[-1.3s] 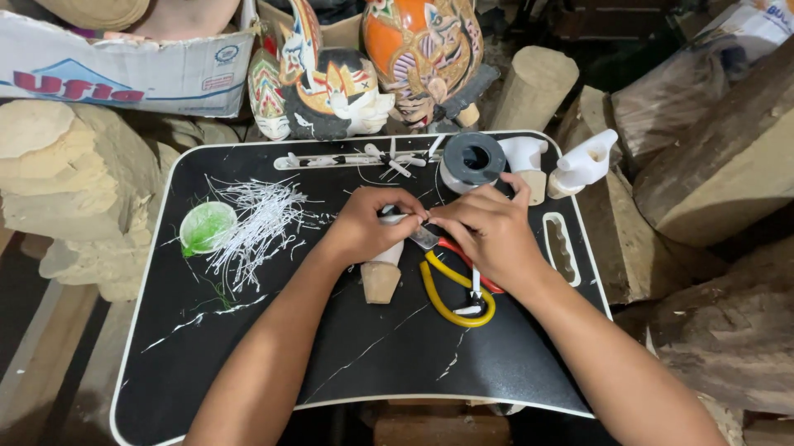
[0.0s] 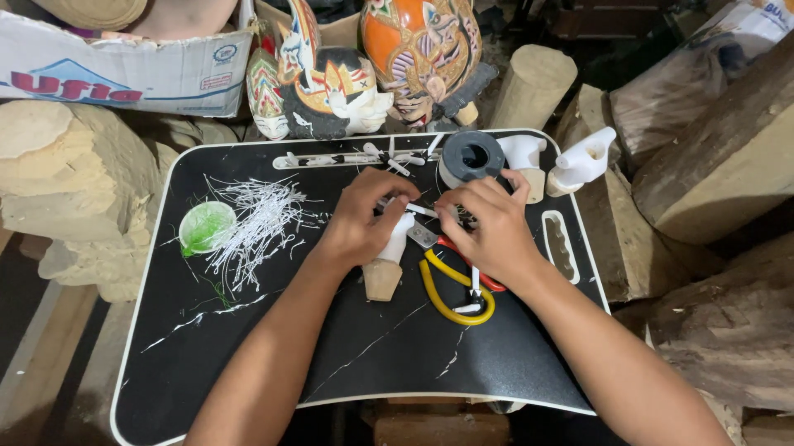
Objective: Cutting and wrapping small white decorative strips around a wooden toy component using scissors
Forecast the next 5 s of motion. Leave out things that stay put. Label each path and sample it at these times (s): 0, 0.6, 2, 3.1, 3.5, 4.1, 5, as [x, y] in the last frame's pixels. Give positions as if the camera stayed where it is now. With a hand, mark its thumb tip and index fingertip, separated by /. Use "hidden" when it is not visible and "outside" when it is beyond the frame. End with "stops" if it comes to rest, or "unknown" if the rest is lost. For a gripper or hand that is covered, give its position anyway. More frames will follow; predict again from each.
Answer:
left hand: [404, 197]/[417, 196] [409, 220]/[414, 219] [414, 223]/[417, 222] [417, 225]/[421, 221] [417, 223]/[420, 220] [419, 222]/[420, 220] [424, 226]/[424, 217]
right hand: [438, 206]/[440, 210] [430, 222]/[430, 220] [425, 224]/[427, 222] [424, 227]/[423, 226] [431, 231]/[424, 228] [429, 237]/[426, 216] [432, 229]/[425, 227]

